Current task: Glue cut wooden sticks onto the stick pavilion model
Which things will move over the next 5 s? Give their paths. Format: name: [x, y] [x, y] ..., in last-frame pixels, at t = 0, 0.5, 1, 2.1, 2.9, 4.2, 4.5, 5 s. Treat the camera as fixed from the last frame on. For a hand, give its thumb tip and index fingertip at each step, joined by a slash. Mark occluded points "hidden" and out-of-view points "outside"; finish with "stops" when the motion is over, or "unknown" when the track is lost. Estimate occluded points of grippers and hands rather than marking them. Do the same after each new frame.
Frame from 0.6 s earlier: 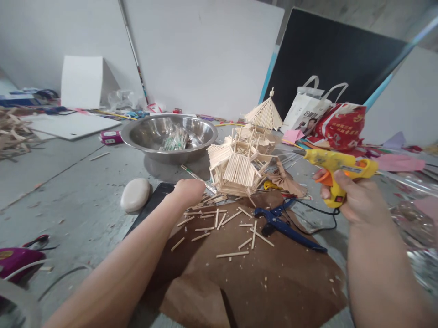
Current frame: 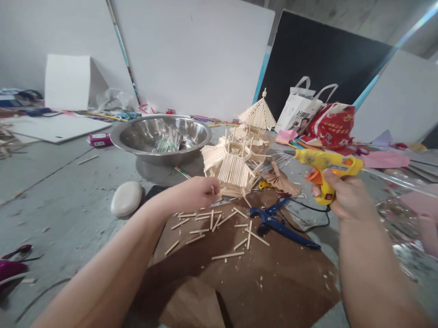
yellow hot glue gun: [328, 166] [328, 166] [322, 165] [296, 172] [280, 166] [277, 164] [276, 166] [273, 168]
left hand: [217, 197]/[218, 197] [253, 196]/[250, 203] [251, 191]/[250, 194] [249, 187]/[247, 193] [252, 193]/[250, 197] [250, 195]/[248, 201] [252, 200]/[250, 205] [253, 201]/[251, 206]
right hand: [325, 171]/[318, 171] [323, 171]/[316, 172] [317, 173]/[313, 177] [290, 180]/[287, 184] [276, 175]/[277, 176] [272, 174]/[278, 173] [272, 177]/[279, 175] [271, 180]/[280, 183]

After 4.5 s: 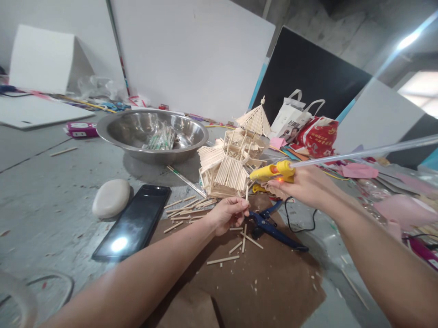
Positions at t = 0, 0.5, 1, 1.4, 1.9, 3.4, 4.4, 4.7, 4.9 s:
short wooden stick: [247, 193] [248, 195] [247, 194] [246, 187] [245, 184] stops
left hand: [249, 204]/[246, 209] [250, 205]/[247, 210] [249, 203]/[246, 209] [249, 198]/[246, 203] [248, 192]/[246, 197] stops

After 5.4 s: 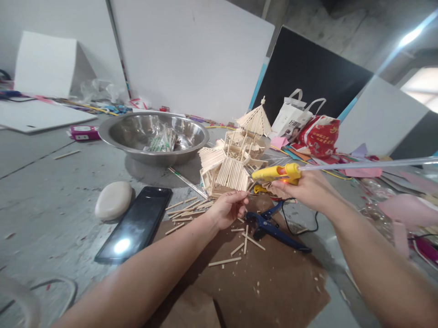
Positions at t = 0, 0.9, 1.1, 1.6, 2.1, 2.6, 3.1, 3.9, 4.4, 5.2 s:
yellow hot glue gun: [278, 173] [304, 174] [310, 177] [308, 176] [306, 175] [282, 188] [283, 183] [291, 178] [291, 178] [272, 179]
short wooden stick: hidden hidden hidden hidden [245, 203] [260, 211] [263, 209] [249, 187] [250, 188] [255, 192]
left hand: [248, 194]/[249, 195] [197, 200]/[196, 204] [183, 200]/[184, 202] [188, 202]/[189, 203] [238, 211]/[235, 212] [262, 216]/[257, 221] [266, 212]/[260, 217] [250, 195]/[251, 199] [253, 198]/[251, 200] [259, 199]/[256, 206]
right hand: [274, 183]/[279, 182] [295, 182]/[291, 185] [300, 185]/[294, 186] unknown

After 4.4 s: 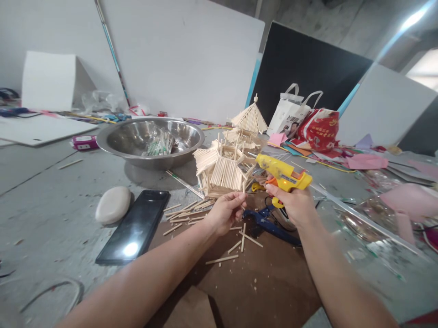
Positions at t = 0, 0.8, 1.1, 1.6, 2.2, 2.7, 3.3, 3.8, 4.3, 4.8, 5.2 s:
yellow hot glue gun: [283, 174] [264, 176] [266, 174] [271, 175] [271, 189] [271, 188] [270, 187] [270, 185] [295, 165] [286, 186] [285, 186]
short wooden stick: [244, 187] [248, 191] [249, 189] [242, 187] [246, 198] [246, 198] [247, 198] [246, 198] [246, 197] [245, 192] [242, 185]
left hand: [247, 196]/[246, 199] [252, 197]/[250, 204] [250, 195]/[248, 200] [243, 194]/[246, 196] [245, 205]/[248, 208] [245, 205]/[248, 208] [246, 206]/[249, 209] [246, 205]/[248, 208] [246, 205]/[248, 207] [246, 199]/[248, 201] [243, 193]/[245, 195]
right hand: [268, 186]/[269, 179] [251, 190]/[254, 179] [253, 185]/[257, 175] [262, 187]/[261, 183] [268, 200]/[270, 193] [267, 198]/[271, 192] [266, 195]/[270, 190] [265, 195]/[271, 188] [288, 172]/[291, 178] [286, 183]/[293, 194] [265, 183]/[267, 180]

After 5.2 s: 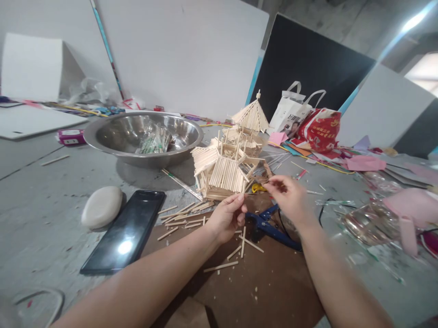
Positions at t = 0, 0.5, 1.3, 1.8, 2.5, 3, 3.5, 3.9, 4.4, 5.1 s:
right hand: [268, 185]/[269, 182] [248, 197]/[244, 191] [248, 195]/[242, 188] [248, 194]/[242, 185] [247, 194]/[243, 184] [246, 195]/[242, 184] [246, 195]/[244, 184] [247, 196]/[242, 185] [247, 195]/[242, 187] [248, 195]/[242, 188]

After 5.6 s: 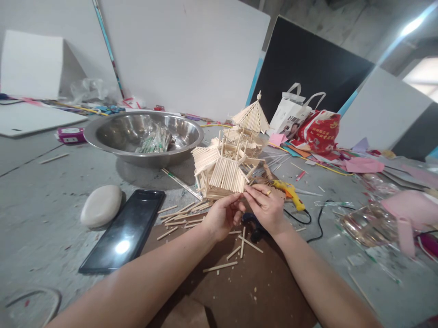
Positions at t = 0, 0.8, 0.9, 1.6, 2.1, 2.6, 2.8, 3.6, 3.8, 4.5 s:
right hand: [248, 195]/[243, 187] [247, 196]/[243, 187] [247, 196]/[243, 187] [246, 194]/[242, 183] [246, 193]/[243, 183] [248, 194]/[247, 182] [250, 183]/[250, 186] [242, 178]/[249, 191] [243, 178]/[249, 191] [248, 173]/[252, 191]

